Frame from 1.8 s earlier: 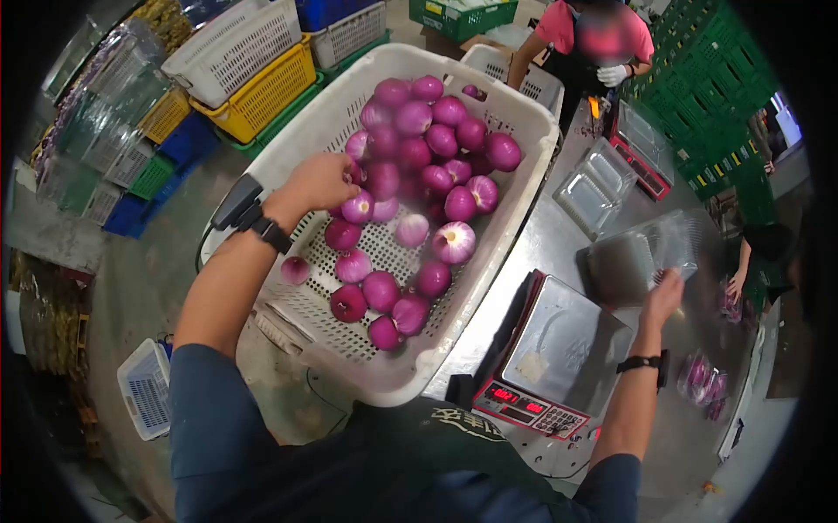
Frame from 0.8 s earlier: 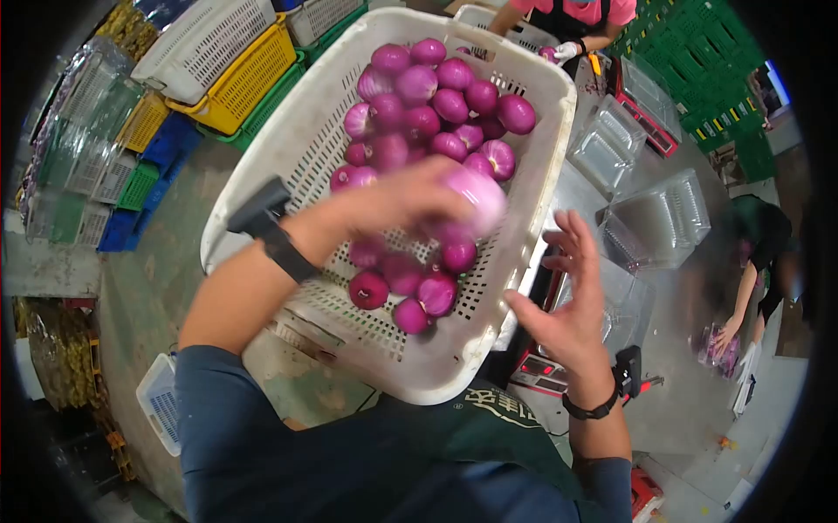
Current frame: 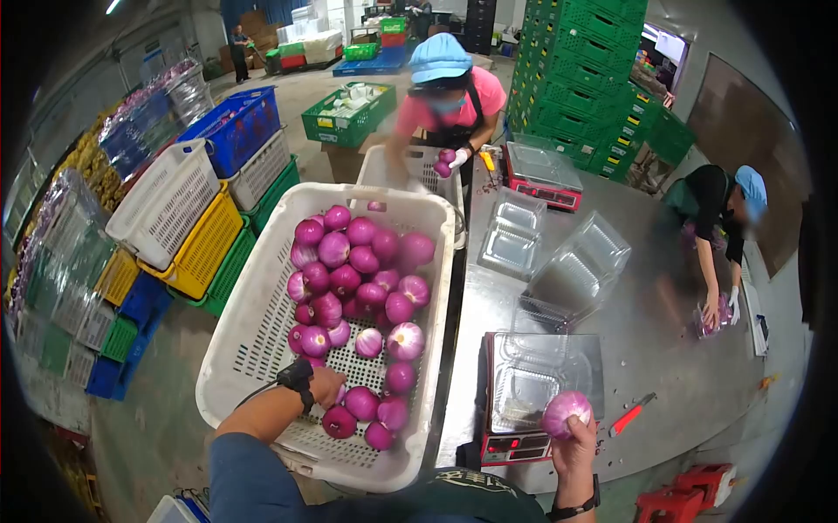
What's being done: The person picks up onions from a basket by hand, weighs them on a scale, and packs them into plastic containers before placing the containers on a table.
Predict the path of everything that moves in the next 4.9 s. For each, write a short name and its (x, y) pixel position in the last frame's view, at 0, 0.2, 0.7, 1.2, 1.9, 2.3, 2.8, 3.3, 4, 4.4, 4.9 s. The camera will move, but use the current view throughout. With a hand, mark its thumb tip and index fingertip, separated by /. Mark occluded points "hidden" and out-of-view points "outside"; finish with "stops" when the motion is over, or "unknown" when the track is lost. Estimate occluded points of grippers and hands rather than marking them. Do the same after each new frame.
clear plastic clamshell container: (528, 373) (528, 373) (528, 373) (528, 373) (534, 375) (536, 395) (541, 388) (579, 384) (696, 281) stops
pale purple onion: (568, 414) (573, 408) (572, 401) (580, 403) (570, 410) (570, 410) (594, 403) (655, 397) (735, 298) hidden hidden
pale purple onion: (337, 392) (336, 381) (434, 427) (556, 418) (539, 417) (539, 417) (573, 404) (645, 393) (733, 288) hidden hidden
left hand: (327, 407)/(340, 383) (332, 402)/(341, 369) (454, 462)/(441, 396) (564, 432)/(564, 402) (527, 436)/(499, 415) (514, 439)/(507, 433) (535, 428)/(528, 411) (599, 414)/(590, 403) (522, 413)/(508, 399) (390, 403)/(382, 396) (379, 343)/(369, 331)
right hand: (569, 422)/(575, 395) (570, 429)/(583, 389) (560, 422)/(588, 380) (570, 423)/(593, 386) (571, 359)/(581, 344) (595, 427)/(596, 393) (591, 427)/(592, 413) (642, 395)/(634, 391) (669, 297)/(671, 293) (599, 285)/(597, 286) (574, 273)/(579, 283)

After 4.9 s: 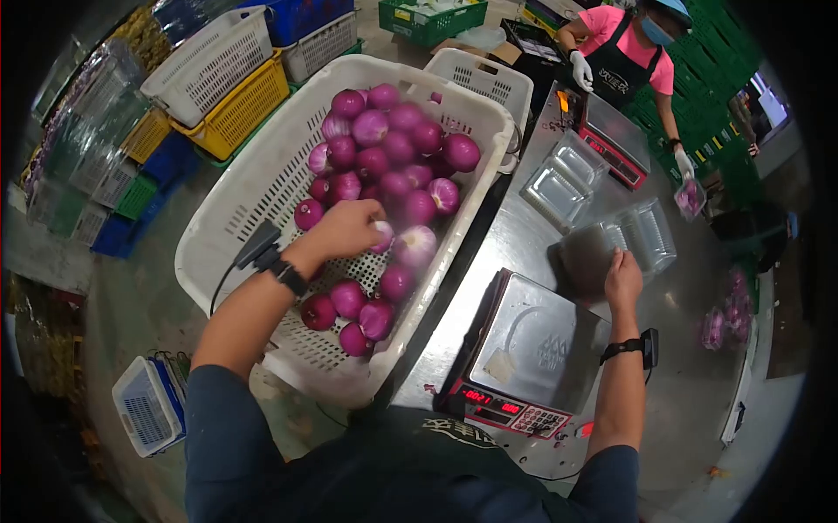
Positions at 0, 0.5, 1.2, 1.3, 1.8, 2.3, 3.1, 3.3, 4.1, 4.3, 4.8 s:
clear plastic clamshell container: (626, 242) (634, 245) (538, 337) (538, 337) (538, 337) (538, 337) (538, 337) (538, 337) (536, 330) (533, 325) (522, 342)
purple onion with white end: (415, 245) (417, 239) (503, 297) (532, 306) (575, 380) (594, 373) (582, 380) (573, 379) (550, 378) stops
purple onion: (418, 207) (418, 207) (418, 207) (420, 210) (428, 226) (403, 209) (534, 381) (527, 380) (518, 380) stops
left hand: (384, 236)/(378, 220) (426, 246)/(410, 230) (496, 260)/(492, 315) (465, 225)/(453, 255) (424, 243)/(430, 208) (411, 247)/(417, 183) (537, 404)/(547, 372) (533, 396)/(540, 374) (517, 399)/(505, 354) (504, 402)/(482, 367) (487, 385)/(481, 386)
right hand: (618, 247)/(618, 261) (640, 289)/(629, 298) (461, 319)/(541, 256) (504, 329)/(561, 268) (598, 387)/(580, 363) (582, 386)/(608, 357) (559, 405)/(599, 363) (553, 400)/(591, 364) (575, 359)/(600, 338) (590, 332)/(602, 314) (556, 412)/(571, 382)

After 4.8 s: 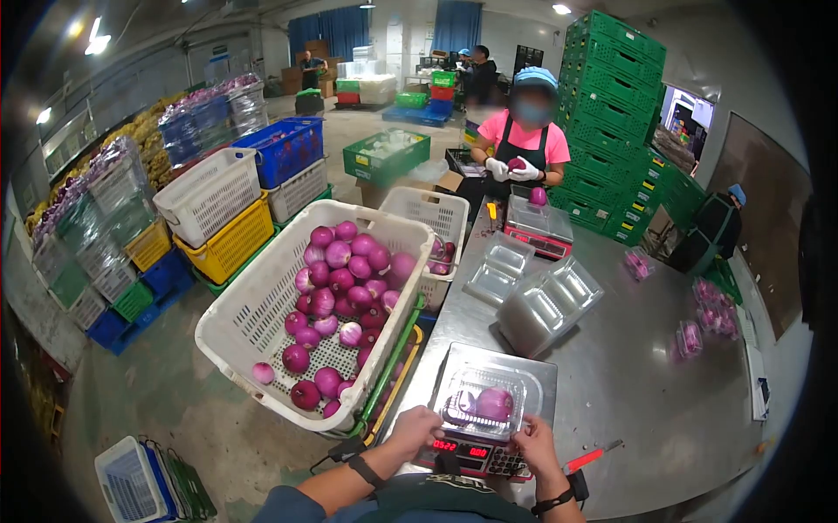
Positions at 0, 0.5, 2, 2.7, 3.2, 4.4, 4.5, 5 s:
clear plastic clamshell container: (482, 403) (481, 402) (684, 352) stops
clear plastic clamshell container: hidden hidden (558, 295) (542, 305) (550, 301) (494, 387) stops
purple onion: (329, 380) (329, 380) (329, 380) (329, 380) (335, 383) (468, 371) (480, 383) (499, 394)
purple onion: (367, 357) (367, 357) (367, 357) (367, 357) (367, 357) (367, 357) (367, 360) (360, 321)
left hand: (440, 417)/(437, 420) (442, 412)/(432, 402) (405, 369)/(399, 357) (309, 340)/(305, 327) (327, 396)/(338, 373) (364, 330)/(350, 336) (368, 351)/(352, 352) (353, 331)/(370, 308)
right hand: (514, 435)/(524, 412) (518, 436)/(522, 422) (627, 337)/(627, 334) (529, 302)/(537, 314) (555, 296)/(554, 309) (456, 377)/(479, 356) (470, 391)/(489, 371) (498, 404)/(504, 383)

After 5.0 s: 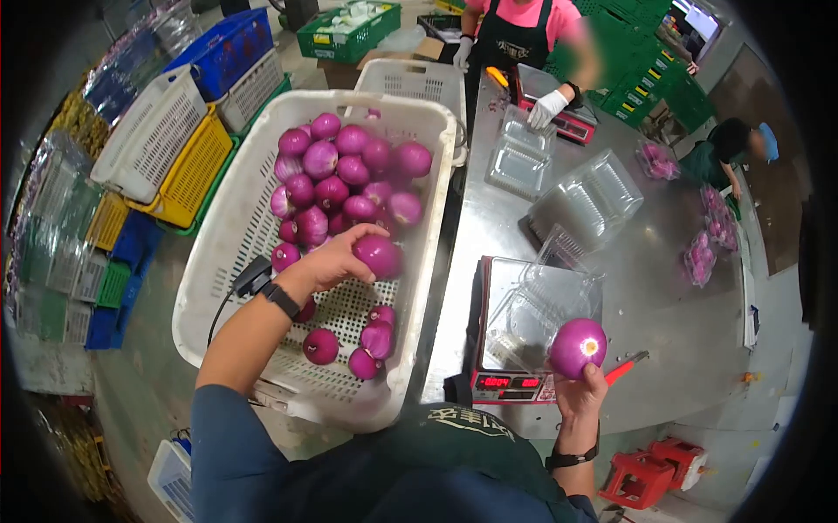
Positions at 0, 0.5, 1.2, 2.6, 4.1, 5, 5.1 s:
clear plastic clamshell container: (537, 314) (537, 314) (537, 314) (521, 341) (690, 266) stops
clear plastic clamshell container: hidden hidden hidden hidden (620, 207) (587, 201) (585, 203)
purple onion: (377, 256) (459, 350) (546, 359) (532, 354) (532, 354) hidden hidden
left hand: (375, 279)/(388, 236) (459, 393)/(465, 301) (551, 375)/(555, 352) (504, 372)/(500, 373) (531, 361)/(519, 350) (292, 292)/(282, 278) (296, 291)/(282, 275)
right hand: (586, 368)/(580, 330) (575, 367)/(590, 326) (572, 373)/(606, 331) (576, 398)/(590, 352) (675, 285)/(674, 282) (580, 206)/(581, 216) (583, 205)/(585, 216)

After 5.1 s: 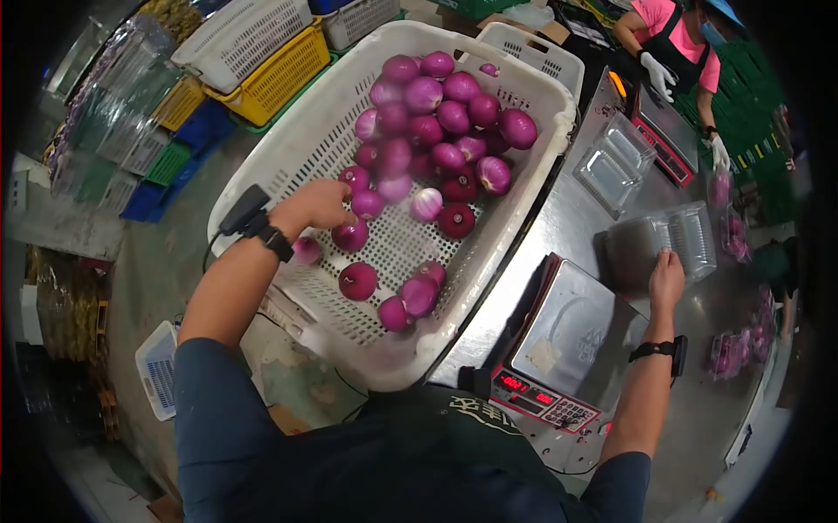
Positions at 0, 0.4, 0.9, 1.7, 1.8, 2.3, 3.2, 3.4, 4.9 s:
clear plastic clamshell container: (665, 245) (666, 264) (590, 332) (590, 332) (590, 332) (590, 332) (590, 332) (590, 332) (617, 386)
purple onion: (350, 234) (351, 235) (410, 210) (562, 348) (573, 366) (603, 384) (622, 423) (624, 421) (657, 436)
dark red onion: (357, 281) (357, 281) (357, 281) (359, 280) (359, 280) (404, 218) (598, 399) (590, 397) (641, 419)
left hand: (355, 218)/(345, 197) (364, 243)/(348, 224) (382, 242)/(443, 184) (359, 282)/(349, 256) (360, 298)/(350, 271) (382, 247)/(428, 196) (581, 417)/(614, 385) (572, 413)/(601, 379) (607, 419)/(608, 398)
right hand: (665, 246)/(662, 257) (651, 312)/(647, 312) (523, 361)/(569, 328) (549, 367)/(585, 326) (594, 384)/(590, 347) (581, 390)/(621, 370) (590, 422)/(624, 394) (591, 418)/(623, 390) (643, 428)/(639, 413)

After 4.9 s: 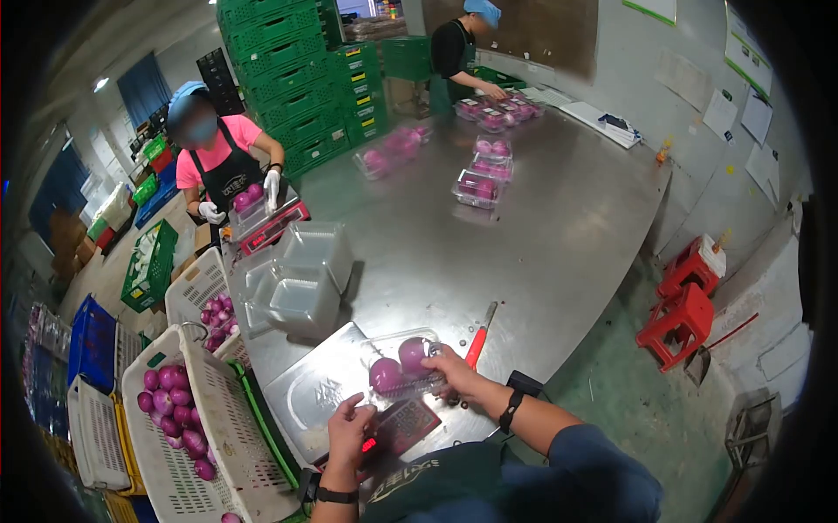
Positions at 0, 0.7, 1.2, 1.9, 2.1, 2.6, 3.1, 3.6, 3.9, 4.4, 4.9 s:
clear plastic clamshell container: (401, 365) (461, 211) stops
clear plastic clamshell container: hidden (301, 270) (296, 275) (290, 292) (297, 291) (283, 286) (294, 272) (263, 313) (278, 415) stops
purple onion: (416, 356) (464, 207) hidden hidden hidden hidden hidden hidden hidden hidden hidden
dark red onion: (385, 375) (447, 199) hidden hidden hidden hidden hidden hidden hidden hidden hidden
purple onion: (228, 472) (228, 472) (228, 472) (225, 469) (231, 468) (215, 461) (192, 461) (174, 459) (172, 458) (220, 426) (267, 419)
purple onion: (262, 483) (262, 483) (262, 483) (262, 483) (262, 483) (262, 483) (262, 483) (262, 483) (262, 483) (262, 483) (245, 471)
left hand: (371, 409)/(363, 398) (232, 492)/(233, 495) (232, 492)/(229, 489) (233, 477)/(220, 464) (241, 476)/(229, 463) (225, 470)/(220, 454) (205, 470)/(195, 453) (177, 461)/(175, 445) (167, 451)/(171, 437) (196, 454)/(188, 434) (244, 485)/(243, 462)
right hand: (423, 360)/(426, 351) (402, 251)/(405, 245) (270, 311)/(282, 312) (272, 307)/(289, 304) (278, 301)/(294, 300) (268, 305)/(287, 305) (282, 297)/(299, 300) (278, 366)/(287, 368) (288, 446)/(282, 434) (215, 440)/(216, 398) (254, 428)/(268, 393)

